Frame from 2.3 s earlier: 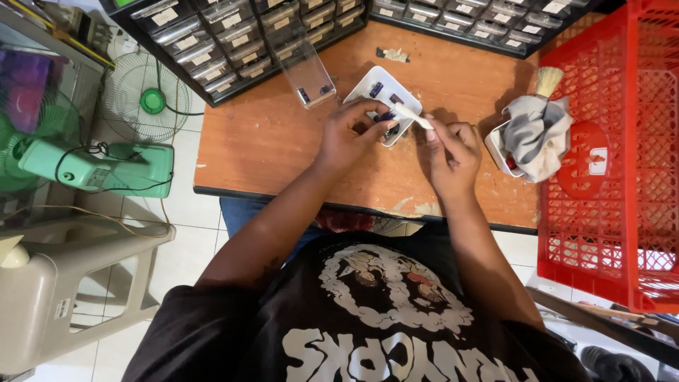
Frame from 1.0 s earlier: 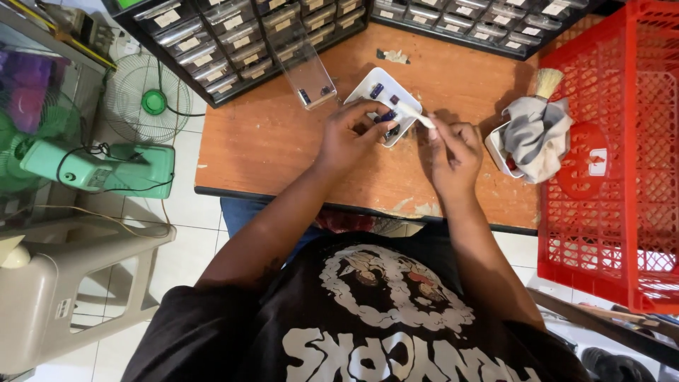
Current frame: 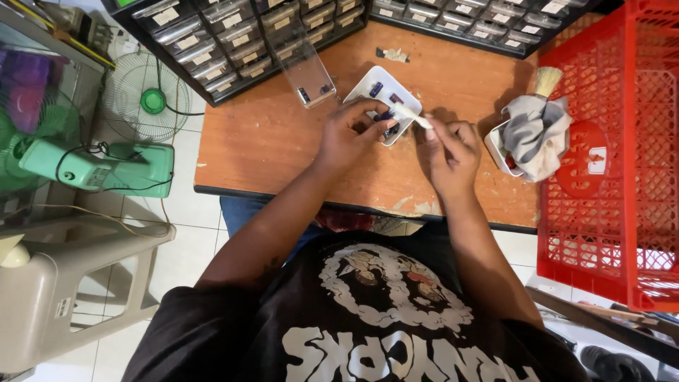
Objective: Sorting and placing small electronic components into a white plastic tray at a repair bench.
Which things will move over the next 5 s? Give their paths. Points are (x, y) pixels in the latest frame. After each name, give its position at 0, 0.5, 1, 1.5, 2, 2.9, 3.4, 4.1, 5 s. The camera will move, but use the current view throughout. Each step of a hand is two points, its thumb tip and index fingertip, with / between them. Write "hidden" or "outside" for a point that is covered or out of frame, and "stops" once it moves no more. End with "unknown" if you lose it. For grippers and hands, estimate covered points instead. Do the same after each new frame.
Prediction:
right hand: (432, 131)/(431, 118) (434, 129)/(433, 115) (428, 132)/(425, 120) (435, 128)/(434, 114) (426, 134)/(424, 120) (429, 131)/(428, 118) (434, 130)/(433, 116) (414, 134)/(420, 120) (430, 130)/(440, 116)

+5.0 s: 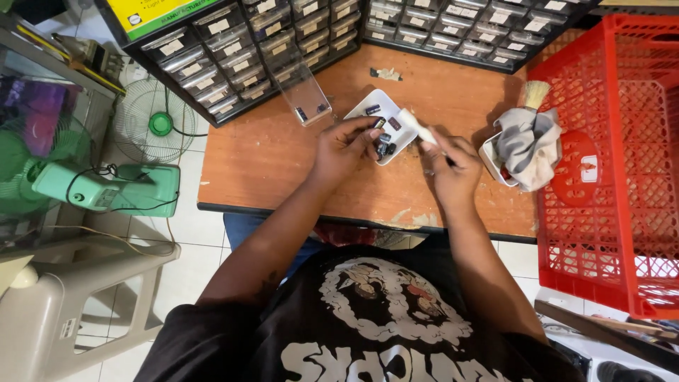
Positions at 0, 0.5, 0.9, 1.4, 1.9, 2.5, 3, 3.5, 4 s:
white toothbrush: (423, 132) (413, 132) stops
blue cylindrical capacitor: (379, 124) (380, 127) (378, 122) (379, 122) (380, 124) (384, 131) (388, 138) (383, 130) (382, 133)
left hand: (375, 131)/(378, 120) (377, 132)/(379, 120) (375, 128)/(378, 117) (377, 130)/(379, 118) (378, 133)/(378, 121) (384, 137)/(385, 125) (392, 142)/(392, 129) (385, 138)/(384, 125) (385, 139)/(386, 125)
right hand: (423, 144)/(431, 130) (417, 145)/(422, 132) (414, 148)/(416, 136) stops

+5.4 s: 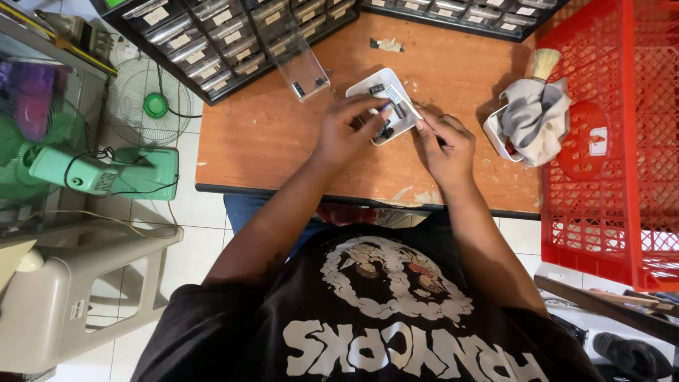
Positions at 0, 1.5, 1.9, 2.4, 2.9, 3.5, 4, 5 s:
white toothbrush: (414, 109) (413, 108) (413, 110) (419, 103) (416, 105) (427, 101) (431, 100) (417, 111)
blue cylindrical capacitor: (383, 106) (375, 103) (378, 105) (389, 106) (333, 89) (308, 83) stops
left hand: (388, 113)/(388, 99) (381, 106)/(383, 90) (384, 110)/(382, 93) (391, 114)/(392, 99) (337, 95)/(332, 94) (370, 117)/(372, 110) (371, 107)/(371, 103) (382, 111)/(387, 86)
right hand: (416, 120)/(415, 108) (417, 121)/(416, 108) (417, 120)/(415, 108) (424, 114)/(423, 102) (423, 117)/(421, 107) (431, 112)/(431, 104) (434, 110)/(435, 106) (421, 120)/(422, 110)

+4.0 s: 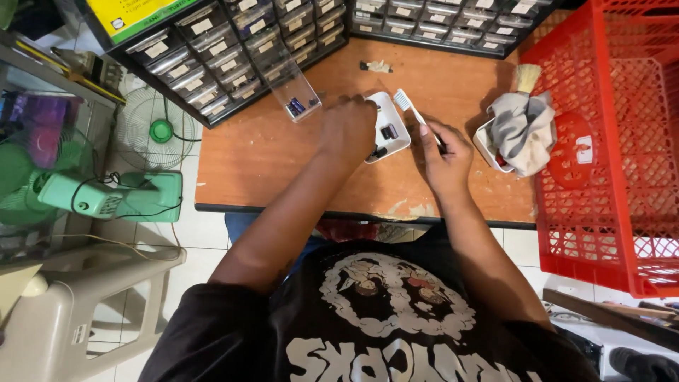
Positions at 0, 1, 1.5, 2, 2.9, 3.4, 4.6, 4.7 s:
white toothbrush: (418, 116) (405, 126) (401, 130) (404, 134) (406, 132) (402, 136) (401, 141) (400, 142)
left hand: (363, 124)/(363, 121) (371, 128)/(374, 105) (373, 133)/(375, 112) (377, 136)/(379, 114) (383, 138)/(379, 120) (384, 130)/(379, 113) (373, 139)/(376, 111) (375, 140)/(375, 114)
right hand: (422, 125)/(422, 121) (409, 135)/(410, 125) (403, 141)/(407, 126) (402, 146)/(409, 132) (400, 146)/(406, 132) stops

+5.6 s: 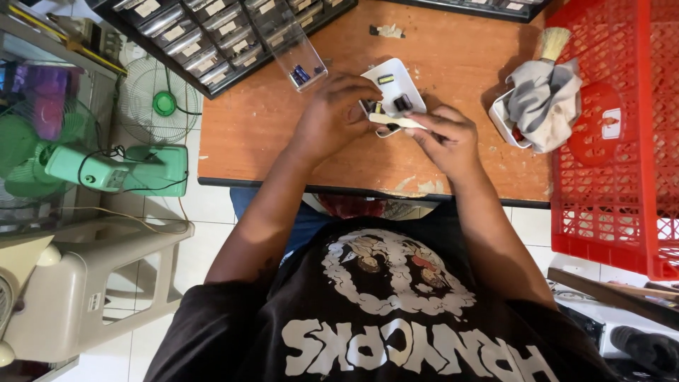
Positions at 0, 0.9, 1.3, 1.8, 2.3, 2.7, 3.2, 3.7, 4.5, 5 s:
white toothbrush: (403, 122) (407, 115) (409, 114) (413, 112) (414, 115) (414, 115) (415, 117) (414, 120) (418, 113) (422, 115)
black cylindrical capacitor: (377, 108) (377, 112) (378, 111) (381, 115) (385, 112) (388, 112) (385, 106) (383, 103) (386, 94) (395, 106)
left hand: (386, 125)/(380, 99) (389, 126)/(379, 100) (390, 124)/(380, 99) (392, 130)/(380, 106) (395, 127)/(382, 103) (398, 130)/(388, 100) (396, 123)/(387, 95) (397, 117)/(384, 93) (397, 108)/(387, 78) (403, 123)/(396, 93)

